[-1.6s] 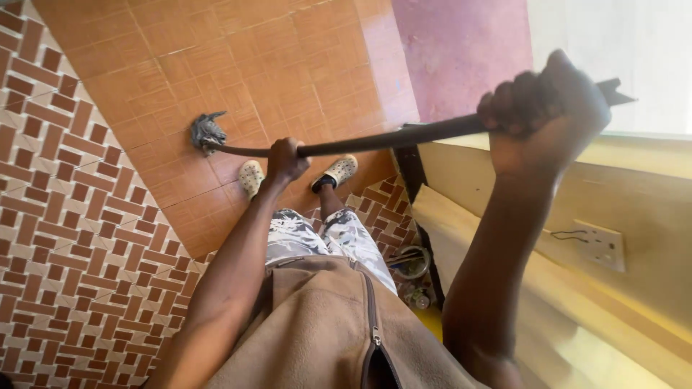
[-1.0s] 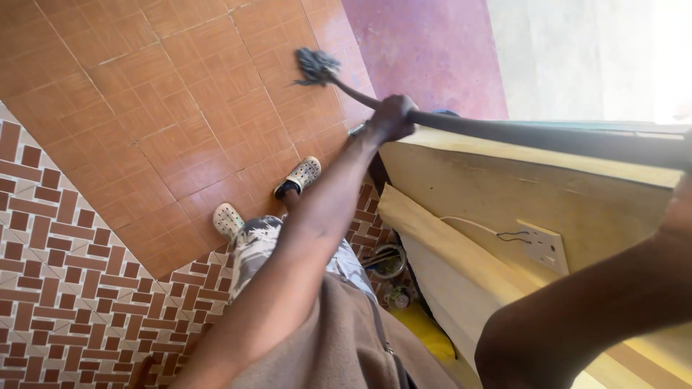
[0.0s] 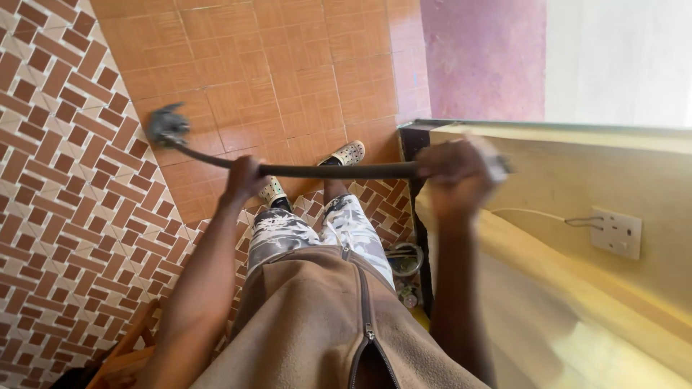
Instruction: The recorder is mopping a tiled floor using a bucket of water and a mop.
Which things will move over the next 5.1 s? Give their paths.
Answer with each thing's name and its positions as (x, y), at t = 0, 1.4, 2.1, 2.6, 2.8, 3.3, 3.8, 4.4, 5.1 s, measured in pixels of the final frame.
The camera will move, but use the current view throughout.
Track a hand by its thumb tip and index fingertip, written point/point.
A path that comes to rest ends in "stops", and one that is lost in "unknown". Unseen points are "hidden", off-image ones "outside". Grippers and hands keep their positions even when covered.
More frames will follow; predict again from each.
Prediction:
string mop with long dark handle: (276, 171) (266, 181) (396, 149) (345, 208) (281, 217) (316, 187) (394, 214) (202, 253) (334, 204)
left hand: (272, 175)/(266, 175) (263, 180)/(260, 182) (397, 135)/(388, 139) (341, 198)/(340, 201) (286, 205)/(281, 204) (311, 180)/(306, 177) (386, 198)/(386, 197) (217, 228)/(208, 235) (338, 182)/(335, 184)
right hand: (474, 148)/(465, 173) (451, 164)/(446, 188) (645, 211)/(608, 246) (646, 263)/(615, 300) (496, 216)/(490, 245) (528, 174)/(510, 208) outside/(671, 335) (327, 224)/(331, 251) (614, 250)/(603, 297)

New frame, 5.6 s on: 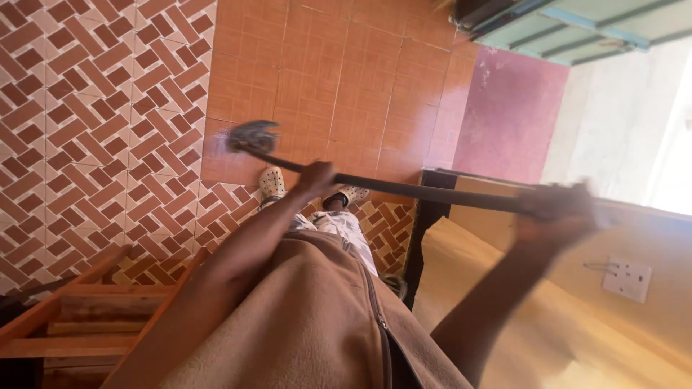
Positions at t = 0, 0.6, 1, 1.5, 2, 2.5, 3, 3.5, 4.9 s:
string mop with long dark handle: (348, 179) (340, 154) (408, 178) (347, 192) (310, 114) (340, 164) (238, 169) (314, 152) (238, 178)
left hand: (335, 184)/(328, 182) (326, 153)/(320, 154) (389, 172)/(389, 173) (340, 188)/(334, 193) (312, 104)/(306, 106) (334, 170)/(326, 160) (235, 167)/(225, 165) (305, 146)/(294, 145) (236, 180)/(225, 177)
right hand: (569, 191)/(554, 216) (549, 167)/(524, 188) (635, 249)/(616, 289) (560, 240)/(553, 268) (533, 209)/(517, 211) (575, 204)/(551, 218) (399, 156)/(400, 176) (482, 140)/(482, 173) (397, 116)/(386, 152)

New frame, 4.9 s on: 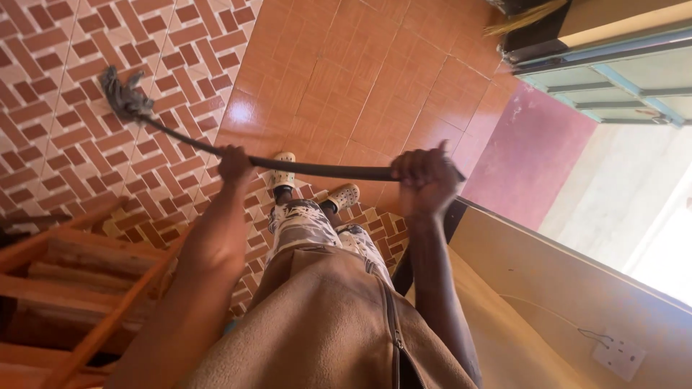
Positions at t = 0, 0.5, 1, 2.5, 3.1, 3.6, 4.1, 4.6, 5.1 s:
string mop with long dark handle: (265, 163) (445, 214) (398, 228) (293, 200) (341, 104) (479, 76) outside outside outside
left hand: (255, 160)/(245, 154) (433, 211)/(423, 208) (392, 226)/(383, 226) (290, 184)/(282, 175) (321, 100)/(310, 94) (440, 93)/(437, 90) outside outside outside
right hand: (454, 147)/(434, 180) (623, 331)/(633, 321) unknown

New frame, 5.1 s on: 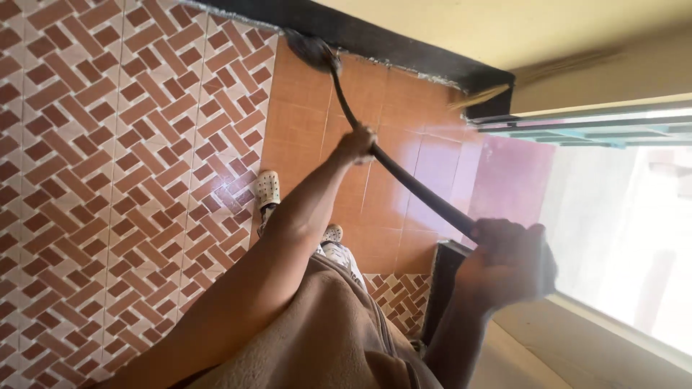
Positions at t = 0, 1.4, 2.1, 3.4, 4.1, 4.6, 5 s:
string mop with long dark handle: (382, 158) (317, 157) (329, 229) (311, 177) (322, 223) (164, 147) (217, 122)
left hand: (377, 154)/(371, 145) (302, 139)/(296, 129) (313, 218)/(308, 217) (309, 178)/(308, 178) (314, 216)/(310, 214) (180, 150)/(169, 152) (246, 117)/(229, 119)
right hand: (542, 227)/(516, 248) (445, 198)/(430, 223) (529, 307)/(513, 328) (453, 249)/(425, 290) (516, 336)/(489, 346) (294, 162)/(285, 179) (330, 129)/(328, 167)

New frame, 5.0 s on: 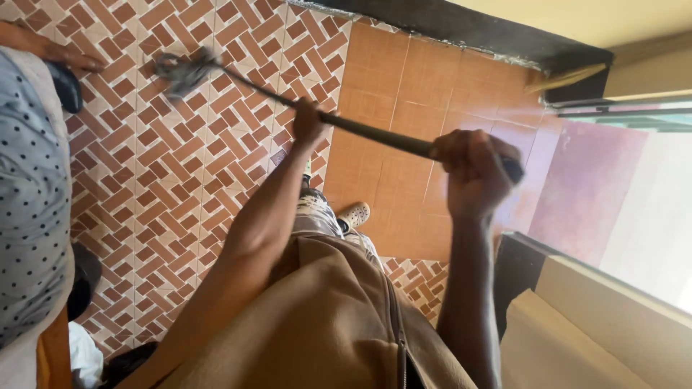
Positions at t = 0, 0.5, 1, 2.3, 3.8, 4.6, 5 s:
string mop with long dark handle: (333, 120) (429, 179) (323, 164) (440, 224) (259, 140) (383, 153) (393, 192)
left hand: (339, 111)/(323, 113) (413, 176)/(408, 173) (319, 164)/(306, 166) (407, 198)/(409, 199) (250, 147)/(241, 135) (377, 142)/(375, 138) (380, 190)/(375, 187)
right hand: (484, 136)/(475, 170) (666, 290)/(631, 314) (509, 198)/(504, 226) (661, 388)/(624, 384) (445, 141)/(438, 163) (584, 245)/(561, 250) (668, 283)/(634, 299)

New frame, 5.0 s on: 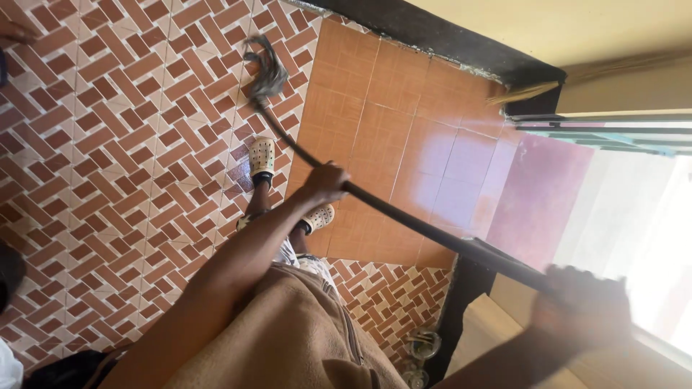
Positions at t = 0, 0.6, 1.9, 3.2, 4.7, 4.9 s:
string mop with long dark handle: (357, 192) (208, 165) (194, 70) (428, 187) (342, 218) (329, 216)
left hand: (345, 190)/(340, 186) (206, 161)/(191, 157) (201, 83)/(184, 66) (414, 179)/(405, 178) (338, 188)/(337, 186) (323, 195)/(321, 193)
right hand: (615, 291)/(585, 307) (328, 153)/(327, 184) (376, 93)/(363, 94) (672, 247)/(660, 272) (559, 296)/(532, 318) (589, 272)/(572, 305)

